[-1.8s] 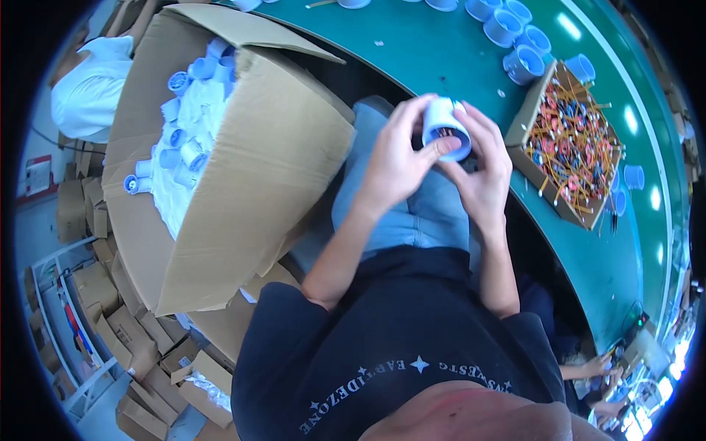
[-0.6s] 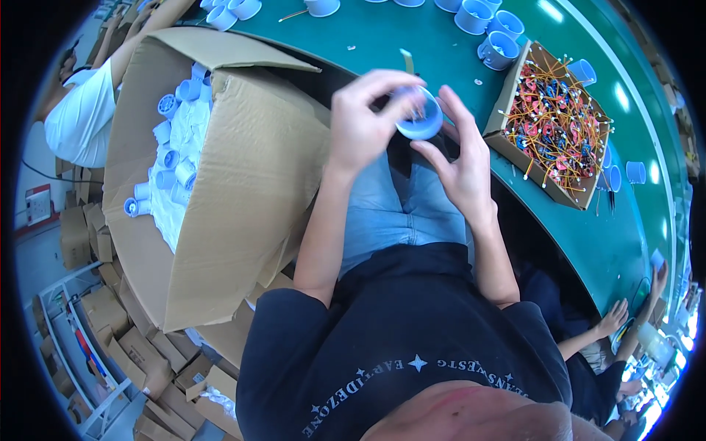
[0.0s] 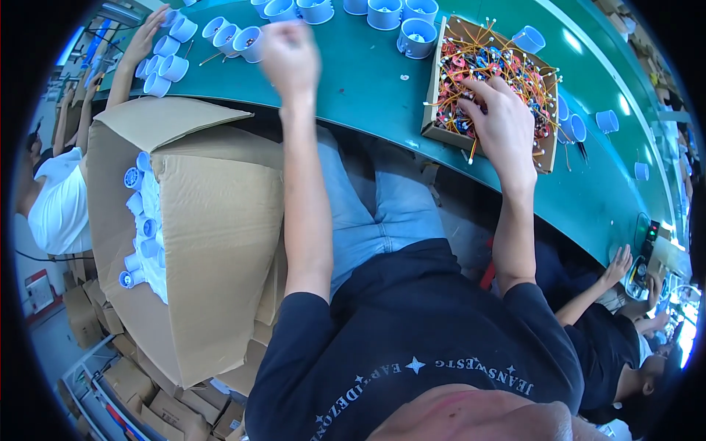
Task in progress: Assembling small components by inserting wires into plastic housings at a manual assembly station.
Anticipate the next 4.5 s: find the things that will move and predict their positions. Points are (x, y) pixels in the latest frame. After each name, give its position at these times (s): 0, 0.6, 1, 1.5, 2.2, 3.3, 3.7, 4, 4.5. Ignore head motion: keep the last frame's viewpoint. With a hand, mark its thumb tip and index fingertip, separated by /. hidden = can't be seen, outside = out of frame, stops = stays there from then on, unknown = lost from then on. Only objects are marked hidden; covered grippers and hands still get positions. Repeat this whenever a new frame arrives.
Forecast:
light blue plastic housing: (288, 79) (248, 48) stops
light blue plastic housing: (384, 12) (394, 11) (335, 56) (330, 146) (343, 129) (334, 136) (343, 143) (370, 151) (351, 151)
small motor with orange wires: hidden (502, 53) (503, 56) (493, 59) (402, 152) (383, 146) (396, 141) (401, 145) (374, 157)
left hand: (288, 23)/(269, 31) (402, 27)/(375, 4) (356, 75)/(324, 53) (310, 174)/(319, 121) (307, 136)/(347, 96) (303, 132)/(353, 102) (291, 134)/(337, 99) (313, 141)/(345, 100) (316, 127)/(358, 111)
right hand: (469, 99)/(472, 89) (502, 61)/(500, 57) (528, 58)/(515, 50) (502, 63)/(495, 64) (395, 154)/(399, 151) (361, 138)/(371, 136) (382, 148)/(389, 125) (389, 144)/(403, 130) (369, 165)/(371, 145)

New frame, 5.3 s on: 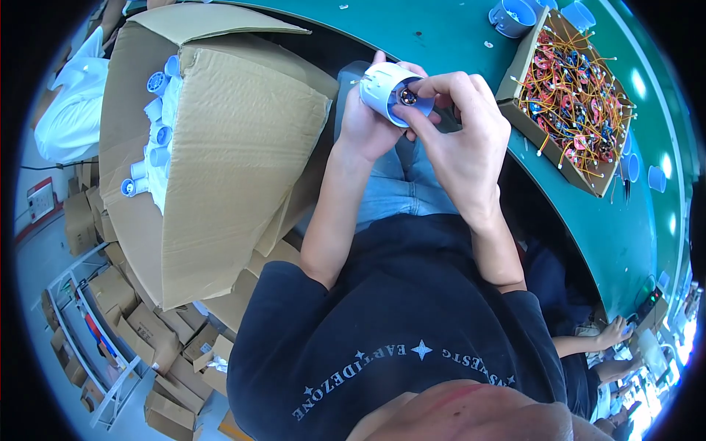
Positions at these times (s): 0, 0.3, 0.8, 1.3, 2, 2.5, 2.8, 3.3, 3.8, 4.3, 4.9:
light blue plastic housing: (395, 94) (395, 94) (393, 96) (395, 93) (427, 73) (437, 82) (431, 81) (417, 77) (408, 39) outside outside
small motor with orange wires: (407, 97) (422, 87) (404, 98) (418, 96) (431, 75) (433, 88) (423, 85) (414, 85) (390, 20) outside outside
left hand: (356, 58)/(415, 60) (341, 72)/(394, 47) (361, 71)/(397, 61) (350, 51)/(400, 62) (386, 51)/(403, 46) (444, 84)/(425, 47) (439, 87)/(427, 51) (429, 89)/(413, 42) (416, 39)/(394, 5) outside outside
right hand: (404, 111)/(424, 92) (416, 99)/(439, 88) (405, 110)/(419, 93) (409, 110)/(429, 85) (411, 105)/(438, 45) (427, 107)/(453, 60) (424, 103)/(442, 56) (411, 103)/(424, 57) (422, 86)/(449, 41) (550, 123)/(564, 118) (565, 117)/(570, 105)

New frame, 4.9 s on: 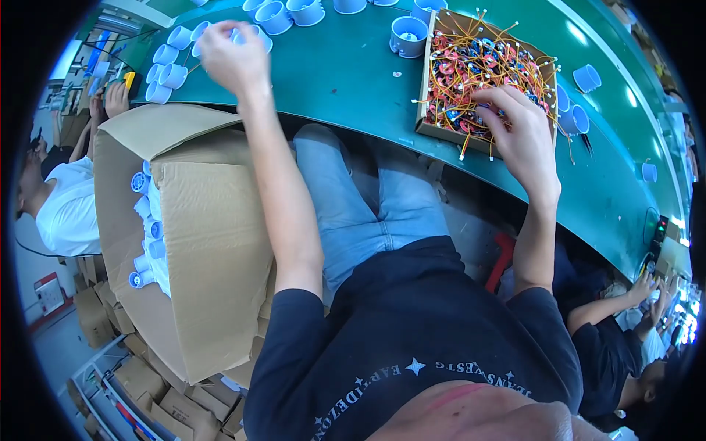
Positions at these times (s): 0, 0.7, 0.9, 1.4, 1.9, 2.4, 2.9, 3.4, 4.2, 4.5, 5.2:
light blue plastic housing: (408, 36) (340, 83) (337, 117) (335, 132) (364, 122) (346, 127) (347, 141) (341, 156) (335, 146) (332, 149) (346, 134)
small motor with orange wires: (263, 52) (246, 46) stops
small motor with orange wires: (477, 106) (521, 30) (526, 24) (504, 47) (564, 58) (426, 162) (408, 154) (370, 155) (339, 147) (345, 146) (359, 135)
left hand: (255, 20)/(230, 27) (371, 94)/(335, 72) (366, 132)/(341, 96) (357, 151)/(336, 102) (389, 142)/(339, 98) (387, 146)/(324, 104) (378, 172)/(326, 103) (295, 179)/(357, 119) (309, 132)/(338, 107) (299, 134)/(337, 121) (336, 131)/(343, 113)
right hand: (483, 108)/(484, 94) (525, 42)/(518, 37) (535, 28)/(516, 17) (502, 55)/(502, 40) (551, 59)/(540, 37) (404, 164)/(401, 138) (388, 169)/(380, 139) (368, 164)/(370, 136) (342, 157)/(363, 135) (348, 158)/(365, 141) (364, 157)/(364, 106)

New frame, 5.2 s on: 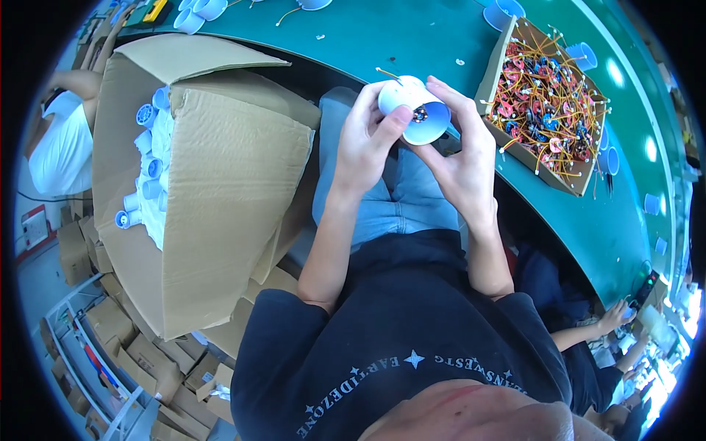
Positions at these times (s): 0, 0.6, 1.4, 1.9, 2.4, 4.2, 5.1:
light blue plastic housing: (414, 109) (402, 101) (407, 88) (402, 99) (398, 75) outside outside
light blue plastic housing: (503, 13) (503, 13) (503, 13) (503, 13) (503, 13) (503, 11) (405, 105)
small motor with orange wires: (419, 114) (407, 107) (410, 92) (409, 105) (399, 82) hidden hidden
small motor with orange wires: hidden hidden hidden hidden hidden (529, 112) (567, 81)
left hand: (401, 103)/(405, 86) (420, 111)/(398, 75) (422, 91)/(406, 67) (417, 99)/(411, 66) (408, 74)/(403, 36) (494, 20)/outside (383, 119)/(401, 82)
right hand: (414, 137)/(433, 87) (407, 124)/(412, 84) (407, 107)/(423, 71) (404, 121)/(419, 82) (397, 112)/(425, 64) (538, 117)/(544, 104) (574, 88)/(574, 78)

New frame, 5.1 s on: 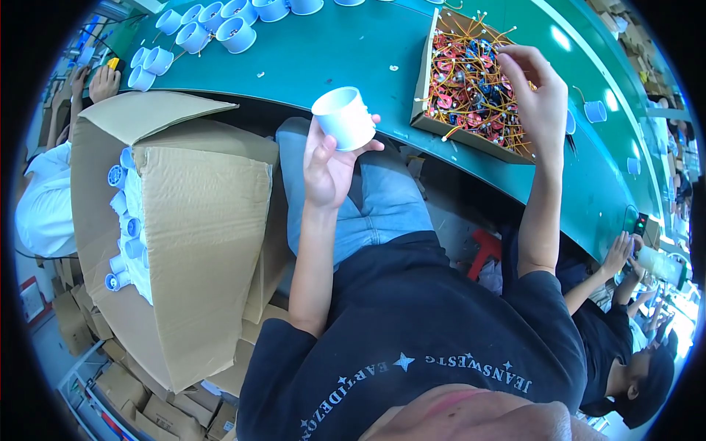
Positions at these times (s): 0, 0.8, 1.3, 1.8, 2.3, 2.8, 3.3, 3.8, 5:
light blue plastic housing: (344, 118) (352, 118) (354, 125) (367, 126) (350, 126) (339, 125) (342, 132) (354, 136) (346, 128)
small motor with orange wires: (500, 55) (546, 55) (498, 108) (538, 109) (429, 181) (417, 177) (374, 151) (366, 137) (350, 130)
left hand: (328, 136)/(341, 98) (313, 130)/(344, 96) (307, 134)/(362, 93) (328, 131)/(364, 92) (308, 131)/(344, 92) (304, 137)/(322, 87) (310, 138)/(328, 95) (325, 148)/(352, 97) (327, 126)/(349, 93)
right hand: (507, 59)/(506, 50) (547, 41)/(547, 34) (564, 127)/(559, 109) (532, 109)/(534, 93) (427, 192)/(439, 164) (417, 187)/(425, 161) (369, 162)/(390, 128) (361, 149)/(377, 128) (360, 141)/(361, 126)

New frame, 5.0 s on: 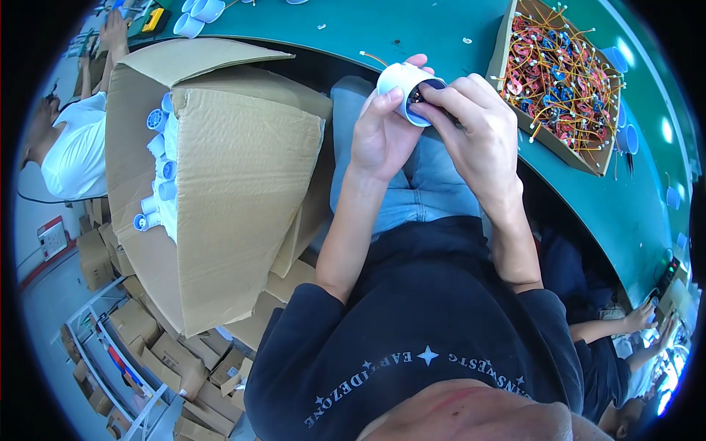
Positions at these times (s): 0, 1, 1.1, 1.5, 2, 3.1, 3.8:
light blue plastic housing: (410, 94) (396, 91) (396, 94) (397, 94) (416, 104) outside outside
small motor with orange wires: (416, 96) (394, 94) (395, 97) (395, 100) (417, 108) outside outside
left hand: (391, 88)/(416, 59) (398, 90)/(389, 70) (402, 91)/(390, 72) (406, 92)/(391, 67) (408, 104)/(401, 57) outside outside
right hand: (425, 110)/(428, 94) (401, 118)/(397, 60) (407, 120)/(398, 65) (411, 120)/(399, 67) (424, 131)/(418, 73) (576, 112)/(586, 99) (566, 62)/(563, 57)

